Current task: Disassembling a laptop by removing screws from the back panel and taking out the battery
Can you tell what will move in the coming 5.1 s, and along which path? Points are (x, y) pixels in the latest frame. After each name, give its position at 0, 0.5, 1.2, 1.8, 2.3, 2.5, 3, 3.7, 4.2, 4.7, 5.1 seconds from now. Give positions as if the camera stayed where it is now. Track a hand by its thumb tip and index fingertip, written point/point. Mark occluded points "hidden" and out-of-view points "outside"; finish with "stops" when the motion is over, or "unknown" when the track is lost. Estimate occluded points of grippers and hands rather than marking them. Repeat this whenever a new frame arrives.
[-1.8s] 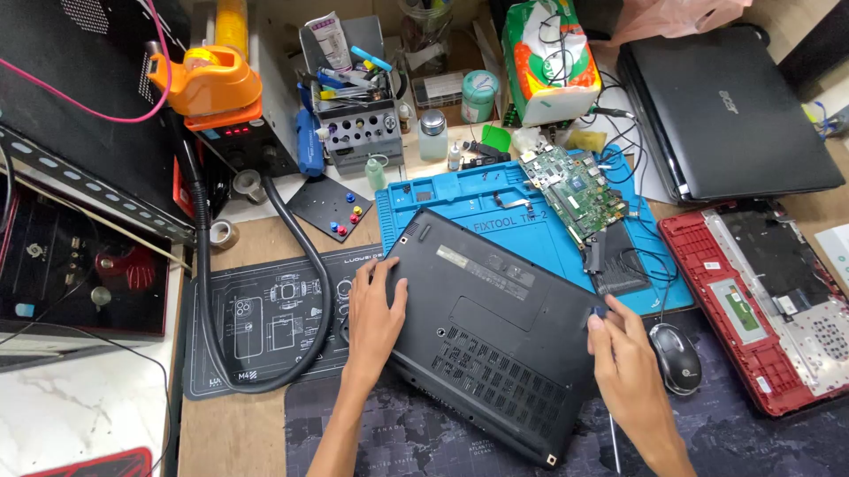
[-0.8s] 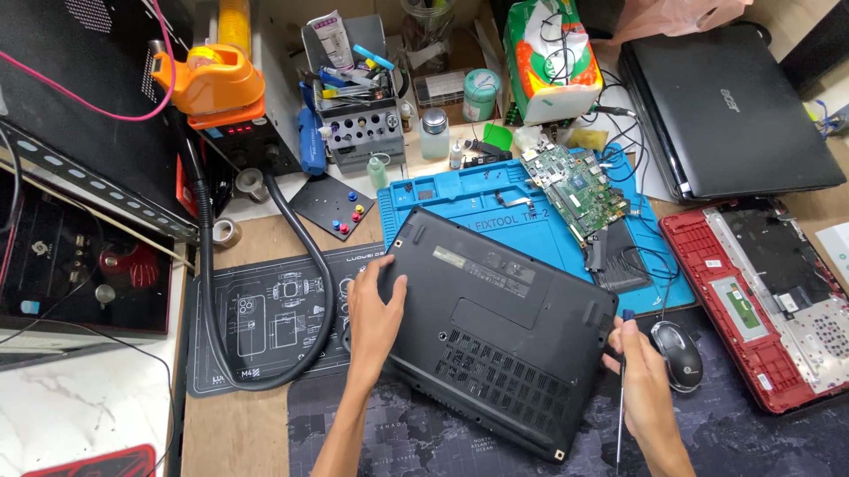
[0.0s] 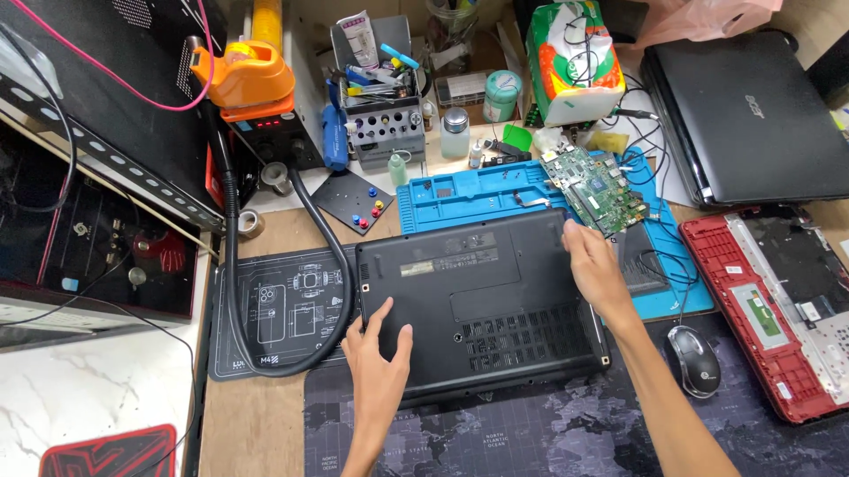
thin screwdriver with black and blue handle: (584, 272) (566, 260) (557, 255) (533, 231) (534, 240) (534, 240) (539, 246) (543, 249) (542, 250) (538, 234) (511, 231)
left hand: (405, 330)/(393, 300) (407, 329)/(397, 298) (436, 314)/(428, 279) (437, 314)/(429, 278) (436, 314)/(428, 278) (437, 312)/(431, 278) (449, 258)/(454, 245) (500, 188)/(502, 183) (513, 178)/(511, 175) (469, 200)/(472, 200) (408, 257)/(413, 257)
right hand: (571, 224)/(555, 245) (556, 229)/(558, 261) (561, 205)/(538, 230) (570, 205)/(549, 219) (573, 210)/(552, 226) (572, 211)/(551, 227) (578, 211)/(555, 229) (578, 210)/(556, 232) (576, 211)/(555, 233) (571, 215)/(553, 225) (534, 230)/(526, 223)

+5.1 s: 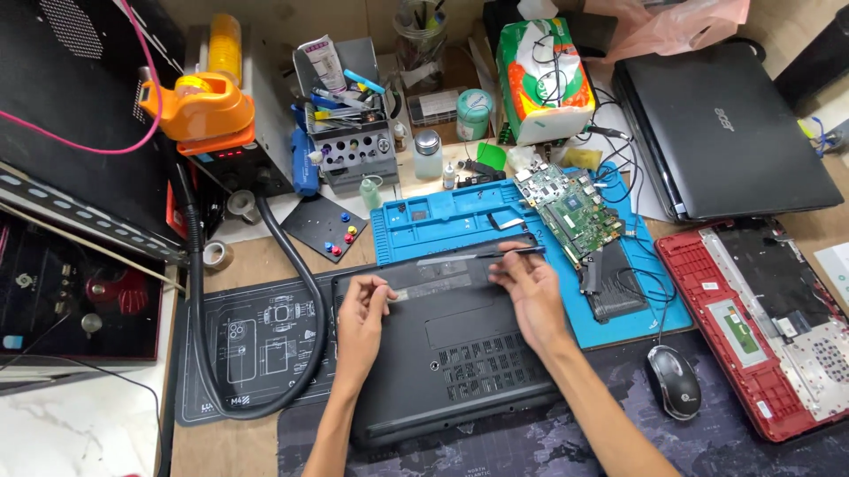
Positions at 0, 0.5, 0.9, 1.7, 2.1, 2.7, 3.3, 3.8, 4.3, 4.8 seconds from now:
thin screwdriver with black and blue handle: (486, 256) (470, 275) (470, 274) (471, 274) (472, 276) (471, 276) (471, 277) (475, 276) (478, 247) (317, 256)
tiny screw: (397, 294) (399, 294) (398, 292) (397, 294) (398, 294) (399, 293) (397, 294) (412, 307) hidden hidden
left hand: (380, 287)/(386, 287) (392, 293)/(395, 298) (394, 293)/(397, 300) (390, 293)/(395, 301) (392, 293)/(395, 302) (393, 294)/(396, 302) (389, 293)/(393, 302) (339, 310)/(330, 288) (319, 333)/(325, 298) (319, 336)/(329, 306)
right hand: (508, 254)/(501, 247) (498, 270)/(503, 257) (499, 270)/(504, 258) (499, 270)/(502, 258) (500, 270)/(504, 262) (498, 270)/(502, 264) (500, 272)/(502, 266) (500, 267)/(523, 242) (484, 245)/(521, 223) (322, 254)/(320, 225)

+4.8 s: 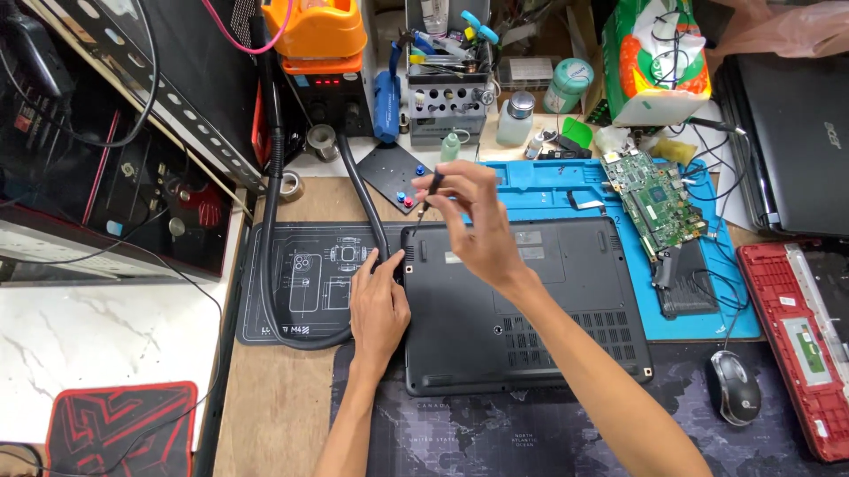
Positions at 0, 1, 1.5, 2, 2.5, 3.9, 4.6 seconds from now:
thin screwdriver with black and blue handle: (428, 197) (405, 201) (404, 195) (407, 195) (405, 195) (409, 212) (628, 361)
left hand: (387, 283)/(403, 255) (389, 283)/(405, 257) (390, 285)/(402, 256) (391, 285)/(402, 256) (395, 275)/(395, 244) (412, 295)/(413, 268) (433, 330)/(428, 299)
right hand: (431, 197)/(442, 165) (397, 188)/(397, 174) (399, 188)/(393, 168) (386, 198)/(401, 176) (394, 190)/(390, 170) (403, 216)/(397, 196) (613, 313)/(608, 336)

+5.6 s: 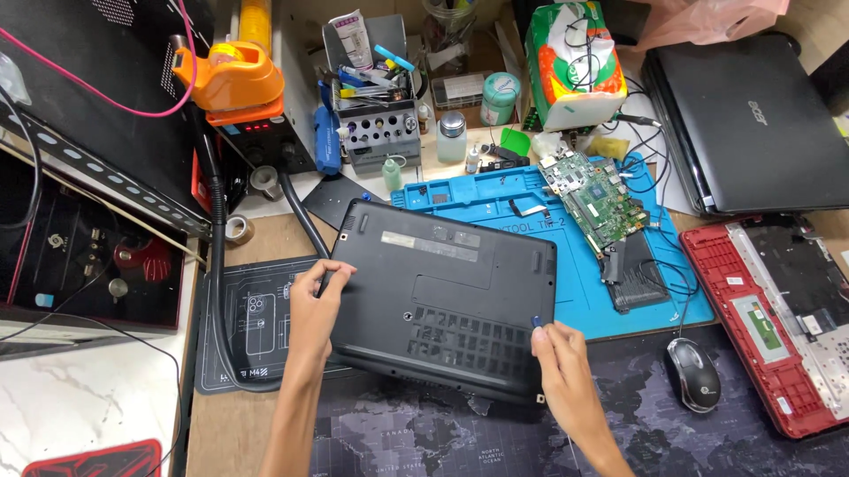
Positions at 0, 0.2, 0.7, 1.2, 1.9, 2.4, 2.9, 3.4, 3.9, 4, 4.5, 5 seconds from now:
thin screwdriver with black and blue handle: (548, 364) (552, 364) (579, 293) (571, 270) (569, 266) (567, 264) (567, 262) (567, 276) (463, 315) (455, 315) (439, 325) (403, 364)
left hand: (344, 270)/(354, 275) (346, 272)/(358, 277) (353, 288)/(360, 281) (413, 258)/(417, 251) (489, 187)/(499, 181) (490, 175)/(504, 172) (497, 173)/(498, 175) (436, 226)/(434, 233) (357, 338)/(356, 336) (360, 346)/(355, 344) (355, 354)/(355, 350) (371, 367)/(345, 335)
right hand: (540, 334)/(535, 364) (543, 325)/(533, 354) (567, 247)/(552, 265) (563, 237)/(550, 226) (560, 241)/(547, 230) (556, 239)/(545, 230) (557, 238)/(544, 229) (556, 243)/(547, 229) (485, 312)/(501, 292) (480, 311)/(494, 294) (459, 324)/(468, 309) (426, 362)/(435, 352)

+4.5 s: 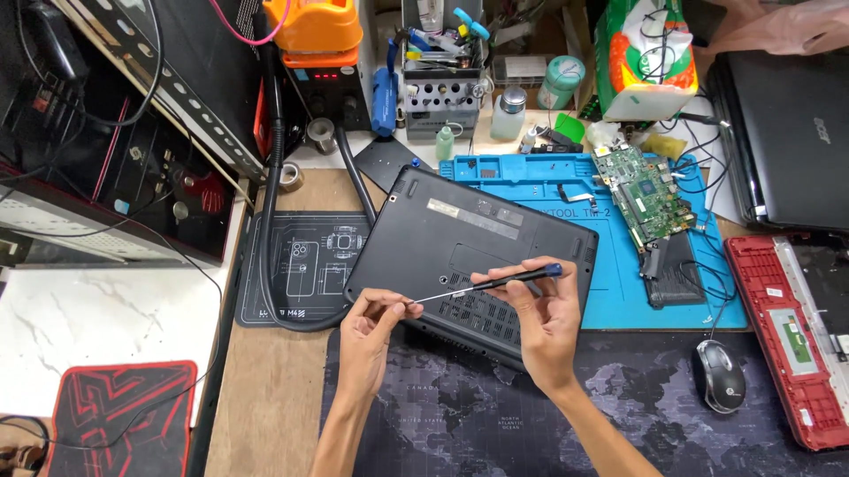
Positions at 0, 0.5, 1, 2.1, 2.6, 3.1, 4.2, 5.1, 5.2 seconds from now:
thin screwdriver with black and blue handle: (494, 284) (463, 310) (444, 322) (431, 317) (430, 325) (429, 316) (427, 324) stops
left hand: (400, 304)/(400, 301) (413, 320)/(392, 285) (418, 337)/(421, 299) (415, 328)/(417, 308) (415, 329)/(417, 307) stops
right hand: (513, 284)/(524, 272) (480, 313)/(501, 300) (442, 335)/(457, 322) (440, 330)/(437, 315) (432, 340)/(435, 328) (428, 332)/(435, 315) (433, 339)/(433, 326) (431, 336)/(431, 325) (424, 349)/(431, 335)

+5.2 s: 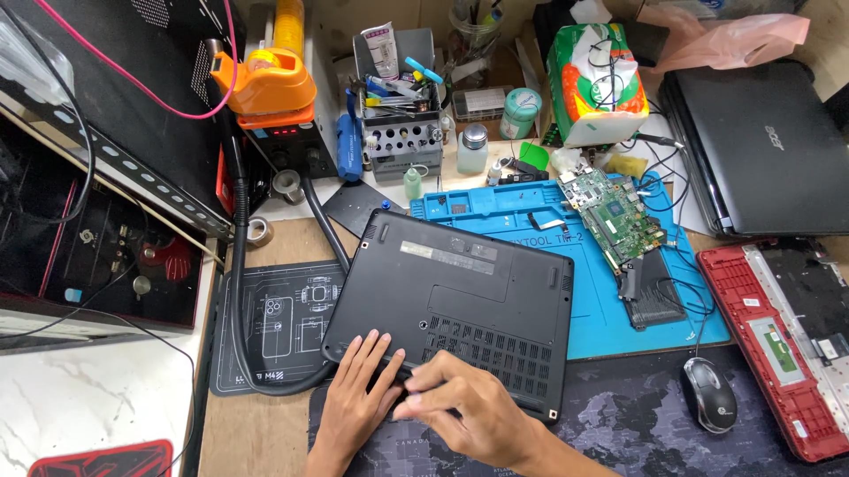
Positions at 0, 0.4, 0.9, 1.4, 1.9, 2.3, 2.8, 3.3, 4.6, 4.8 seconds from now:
black laptop with vented bottom panel: (455, 311) (455, 311) (455, 311) (455, 311) (455, 311) (459, 309) (469, 313) (472, 315) (494, 326) (497, 326)
thin screwdriver with black and blue handle: (407, 388) (410, 392) (405, 390) (407, 400) (402, 392) (463, 328) (562, 308) (569, 313) (585, 276) (585, 284)
left hand: (401, 379)/(402, 351) (402, 379)/(402, 351) (400, 376)/(402, 352) (401, 378)/(403, 352) (392, 379)/(402, 352) (422, 397)/(400, 349) (378, 319)/(350, 294) (380, 310)/(364, 293) (406, 387)/(398, 360) (409, 389)/(396, 356)
right hand: (406, 414)/(410, 402) (402, 426)/(416, 399) (413, 401)/(408, 399) (396, 426)/(410, 410) (392, 420)/(398, 391) (454, 346)/(454, 318) (565, 312)/(551, 331) (575, 310)/(554, 329) (591, 257)/(568, 275) (597, 242)/(572, 252)

